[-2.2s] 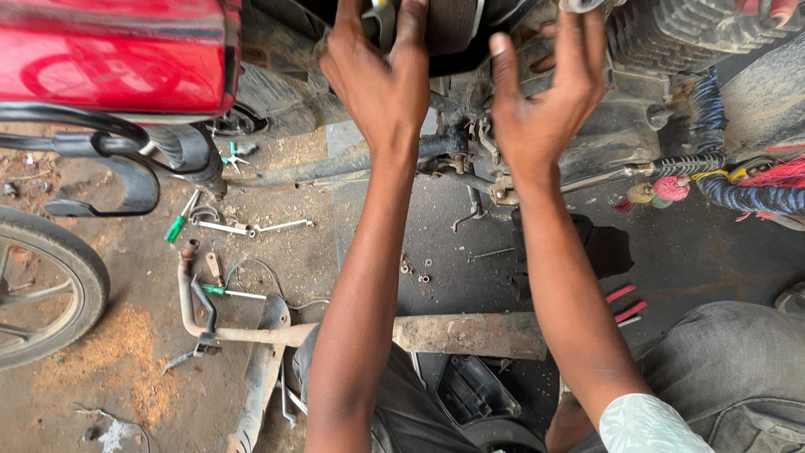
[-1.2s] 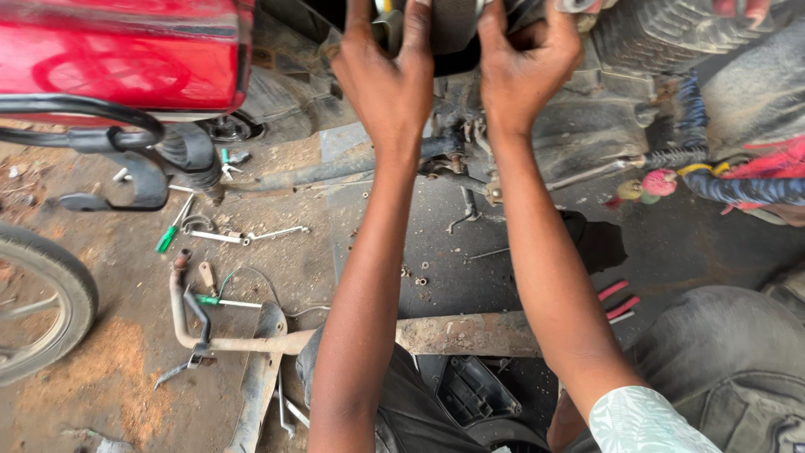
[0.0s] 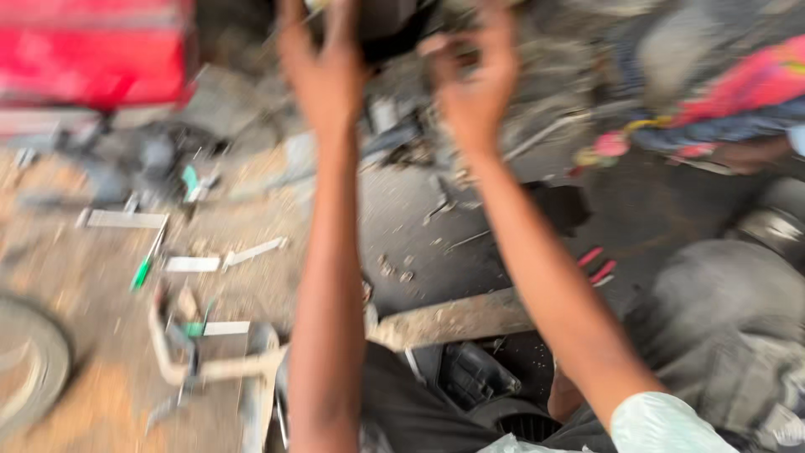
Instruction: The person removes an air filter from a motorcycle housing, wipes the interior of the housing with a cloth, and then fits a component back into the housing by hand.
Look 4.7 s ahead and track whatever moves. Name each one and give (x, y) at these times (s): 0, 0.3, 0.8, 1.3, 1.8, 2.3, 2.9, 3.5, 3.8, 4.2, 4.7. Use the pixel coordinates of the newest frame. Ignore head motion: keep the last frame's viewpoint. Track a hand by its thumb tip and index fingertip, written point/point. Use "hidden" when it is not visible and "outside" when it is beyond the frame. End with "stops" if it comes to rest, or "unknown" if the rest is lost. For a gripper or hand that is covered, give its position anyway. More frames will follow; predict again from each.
cylindrical foam air filter with yellow rim: (384, 18) (362, 34) (347, 13) (373, 13) (346, 53) (284, 71) stops
flat metal filter retaining clip: (311, 36) (313, 43) (311, 30) (335, 91) (355, 144) (374, 189) (370, 73) (325, 42) (322, 44) (311, 46) (305, 43)
left hand: (341, 12)/outside (334, 10)/(302, 5) outside/(310, 21) outside/(311, 17) (344, 33)/(321, 48) (299, 36)/(319, 47) (339, 50)/(336, 57) (324, 50)/(303, 36) (325, 44)/(313, 47) (316, 47)/(302, 42) (304, 44)/(306, 63)
right hand: (434, 40)/(452, 24) (432, 29)/outside (417, 31)/outside (424, 28)/outside (421, 57)/(441, 7) (349, 178)/(350, 135) (363, 104)/(362, 77) (319, 46)/(336, 50) (315, 38)/(325, 42) (317, 49)/(323, 52) (318, 47)/(328, 51)

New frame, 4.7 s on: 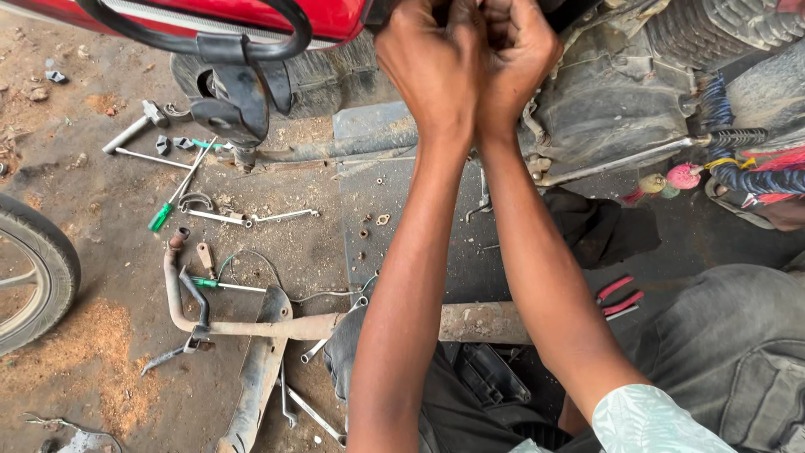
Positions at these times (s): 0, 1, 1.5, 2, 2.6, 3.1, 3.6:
left hand: outside/(452, 14) outside (544, 9)/outside (536, 9)/outside outside outside outside
right hand: (466, 1)/(475, 8) (554, 12)/outside outside outside outside outside outside

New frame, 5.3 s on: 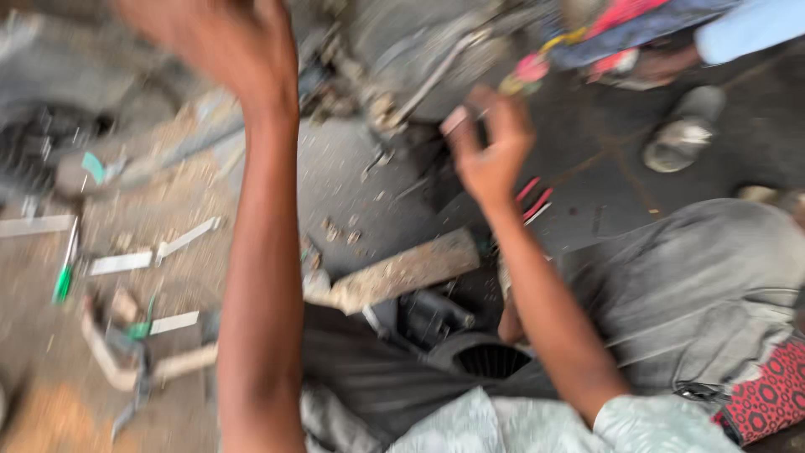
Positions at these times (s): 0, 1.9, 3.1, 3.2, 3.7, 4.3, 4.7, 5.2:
black plastic air box cover: (434, 317) (434, 317) (413, 297) (414, 295) (411, 291) (451, 151) (450, 129) (385, 103)
dark cloth rag: (447, 182) (398, 222) (441, 305) (441, 305) (438, 295) (523, 144) (519, 111) (450, 119)
left hand: outside (383, 156)/(393, 169) (394, 154)/(374, 135) (390, 153)/(372, 129) (387, 149)/(364, 120) (344, 135)/(320, 115) (373, 205)/(359, 135) (379, 168)/(310, 89)

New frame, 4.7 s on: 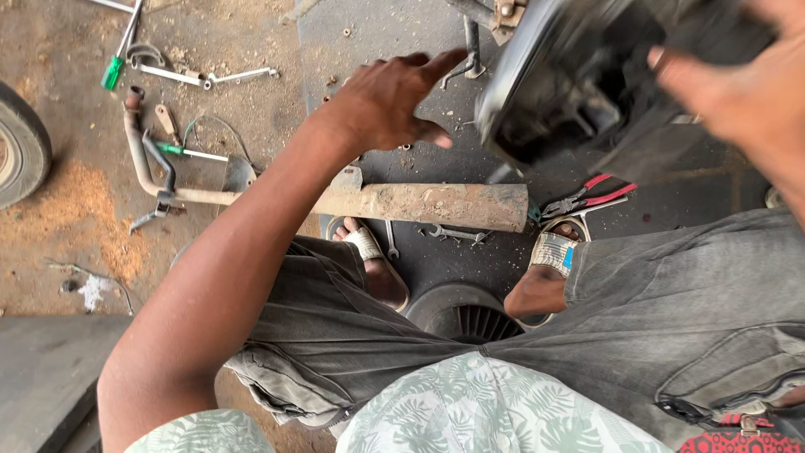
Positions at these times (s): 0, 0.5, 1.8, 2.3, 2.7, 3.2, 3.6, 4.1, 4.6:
black plastic air box cover: (572, 82) (525, 17) (570, 92) (563, 80) (543, 66) (548, 65) (705, 95) (704, 100) (597, 88)
dark cloth rag: (686, 88) (586, 72) (584, 142) (539, 150) (522, 140) (507, 104) (707, 82) (648, 125) (632, 135)
left hand: (446, 140)/(461, 51) (479, 100)/outside outside outside outside outside outside outside outside
right hand: (651, 90)/(667, 61) (588, 30)/(619, 1) (573, 48)/(589, 15) (522, 79)/(505, 62) (516, 83)/(498, 79) (496, 118)/(488, 73) (744, 87)/(734, 33) (609, 124)/(605, 95) (661, 133)/(655, 84)

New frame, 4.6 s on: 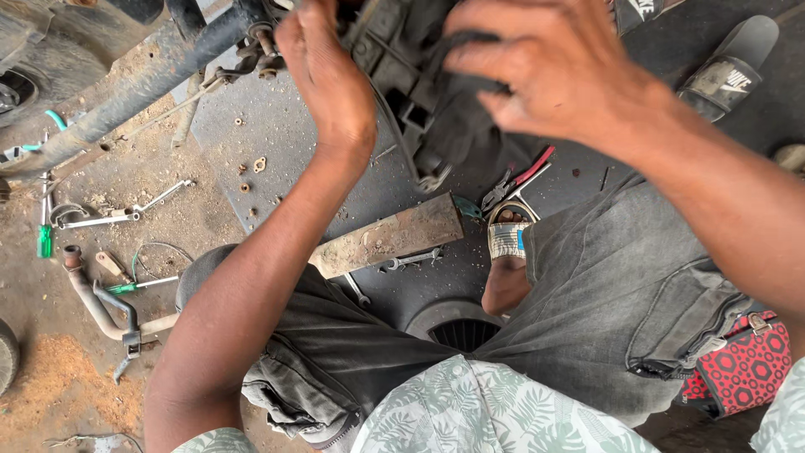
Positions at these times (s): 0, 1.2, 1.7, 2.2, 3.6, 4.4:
black plastic air box cover: (415, 82) (258, 149) (285, 256) (292, 242) (341, 67) (310, 66)
dark cloth rag: (468, 107) (296, 217) (326, 229) (319, 205) (386, 106) (363, 108)
left hand: (307, 3)/(333, 18) (179, 167)/(220, 153) (227, 251)/(236, 238) (230, 225)/(238, 212) (351, 54)/(314, 17) (297, 60)/(279, 44)
right hand: (491, 97)/(460, 63) (304, 254)/(255, 206) (346, 251)/(313, 230) (350, 241)/(304, 216) (376, 139)/(355, 82) (343, 155)/(329, 83)

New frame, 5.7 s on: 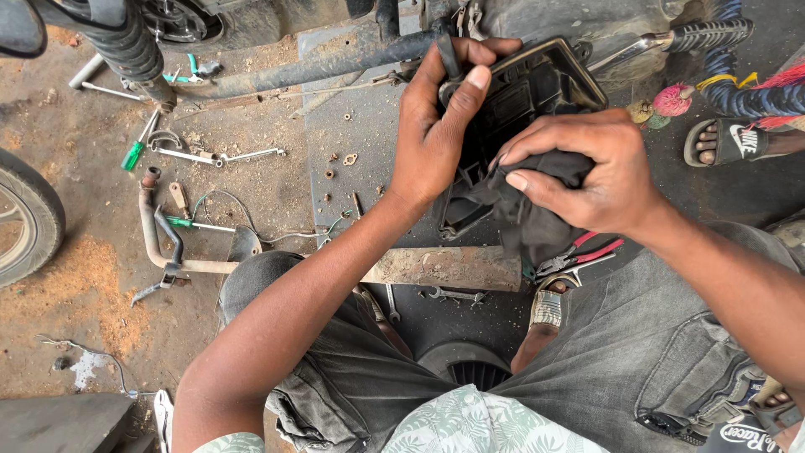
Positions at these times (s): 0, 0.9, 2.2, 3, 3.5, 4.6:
black plastic air box cover: (518, 123) (411, 179) (271, 179) (276, 193) (281, 192) (268, 184)
dark cloth rag: (538, 201) (529, 302) hidden hidden hidden hidden
left hand: (483, 73)/(488, 71) (389, 125)/(386, 125) (219, 166)/(203, 171) (223, 150)/(190, 146) (229, 147)/(193, 151) (211, 142)/(188, 145)
right hand: (511, 180)/(509, 163) (482, 301)/(474, 285) (289, 165)/(294, 168) (285, 181)/(291, 182) (289, 184)/(295, 184) (280, 175)/(286, 176)

